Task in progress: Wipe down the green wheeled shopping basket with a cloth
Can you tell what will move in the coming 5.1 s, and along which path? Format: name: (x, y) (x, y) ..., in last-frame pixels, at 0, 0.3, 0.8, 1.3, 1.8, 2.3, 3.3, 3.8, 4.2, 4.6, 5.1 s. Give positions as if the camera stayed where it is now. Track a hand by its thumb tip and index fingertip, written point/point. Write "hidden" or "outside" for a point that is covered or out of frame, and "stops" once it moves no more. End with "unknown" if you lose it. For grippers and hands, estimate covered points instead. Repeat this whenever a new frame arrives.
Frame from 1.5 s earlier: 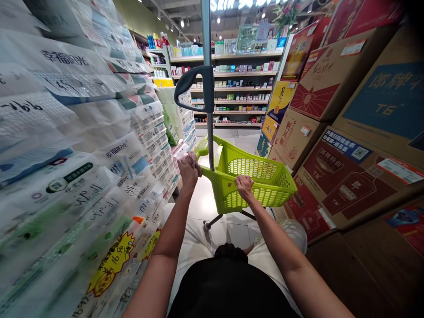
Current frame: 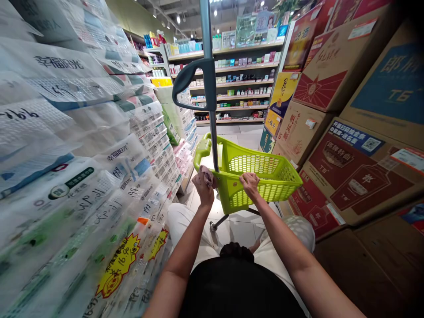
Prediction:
pinkish-purple cloth: (207, 177) (196, 176) (201, 180) (200, 175) (207, 172) (217, 175) (218, 191) (217, 187) (216, 186) (214, 182) (208, 177)
left hand: (207, 181)/(202, 169) (193, 172)/(200, 176) (198, 171)/(201, 172) (200, 170)/(202, 166) (209, 175)/(211, 173) (217, 178)/(219, 176) (215, 180)/(214, 176) (222, 184)/(217, 178) (219, 183)/(217, 178) (217, 181)/(220, 176) (212, 172)/(213, 169)
right hand: (240, 177)/(240, 182) (241, 177)/(240, 182) (244, 178)/(244, 182) (244, 177)/(244, 182) (244, 174)/(240, 177) (246, 176)/(242, 183) (249, 174)/(248, 184) (254, 175)/(254, 185) (254, 175)/(254, 185) (256, 173)/(255, 184) (250, 172)/(248, 182)

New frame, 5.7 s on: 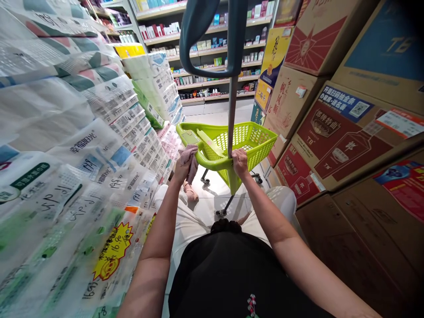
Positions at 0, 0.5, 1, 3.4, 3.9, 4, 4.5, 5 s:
pinkish-purple cloth: (190, 161) (198, 161) (207, 161) (208, 156) (221, 149) (214, 139) (203, 130) (218, 135)
left hand: (194, 155)/(195, 153) (201, 158)/(202, 153) (211, 162)/(211, 156) (215, 155)/(210, 150) (213, 151)/(215, 147) (209, 146)/(211, 140) (201, 139)/(206, 132) (218, 140)/(218, 136)

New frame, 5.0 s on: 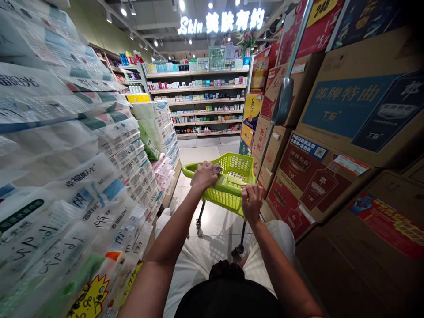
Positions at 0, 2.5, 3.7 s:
pinkish-purple cloth: (215, 170) (197, 190) (190, 185)
left hand: (215, 174)/(215, 170) (196, 188)/(194, 184) (196, 184)/(193, 180)
right hand: (245, 190)/(241, 190) (251, 187)/(249, 190) (241, 181)/(240, 187)

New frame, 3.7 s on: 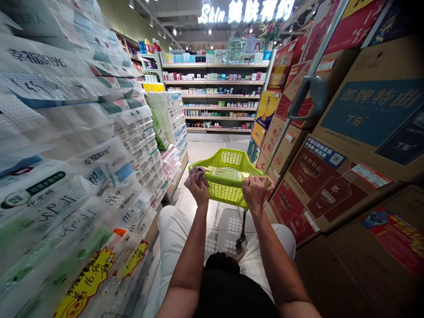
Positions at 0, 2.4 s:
right hand: (248, 179)/(246, 184) (273, 181)/(268, 184)

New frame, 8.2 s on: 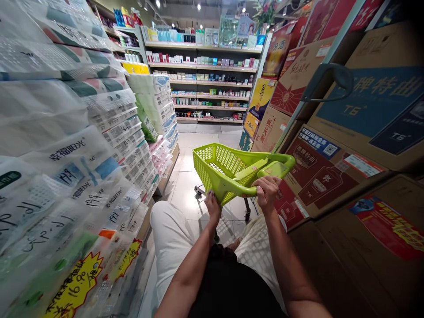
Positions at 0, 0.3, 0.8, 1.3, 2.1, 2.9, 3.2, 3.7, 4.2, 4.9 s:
green wheeled shopping basket: (235, 170) (234, 173) (234, 170) (235, 170) (225, 172) (222, 173) (223, 174) stops
pinkish-purple cloth: (211, 197) (220, 180) (218, 171) (221, 170) (207, 171) (227, 176) (208, 174) (214, 174) (211, 184) (214, 186)
left hand: (214, 190)/(217, 186) (224, 184)/(225, 175) (223, 173)/(221, 168) (224, 171)/(227, 172) (208, 176)/(211, 170) (222, 179)/(227, 174) (206, 177)/(211, 172) (212, 177)/(215, 172) (210, 185)/(207, 181) (212, 189)/(213, 180)
right hand: (258, 187)/(254, 192) (262, 186)/(257, 191) (254, 186)/(253, 194) (265, 182)/(265, 191) (258, 175)/(257, 181) (256, 174)/(255, 181) (259, 175)/(258, 181) (260, 174)/(259, 180) (263, 177)/(262, 182) (263, 178)/(263, 183)

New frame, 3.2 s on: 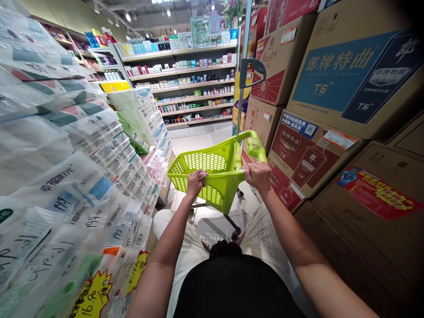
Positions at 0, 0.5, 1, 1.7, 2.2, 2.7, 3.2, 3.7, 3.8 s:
pinkish-purple cloth: (201, 176) (207, 175) (207, 184) (209, 187) (212, 183) (215, 185) (209, 183) (209, 183) (212, 184)
left hand: (200, 179)/(204, 173) (205, 178)/(207, 173) (206, 186)/(202, 182) (207, 189)/(207, 180) (214, 184)/(212, 180) (210, 176)/(211, 179) (212, 182)/(210, 179) (210, 183)/(209, 177) (212, 184)/(213, 177)

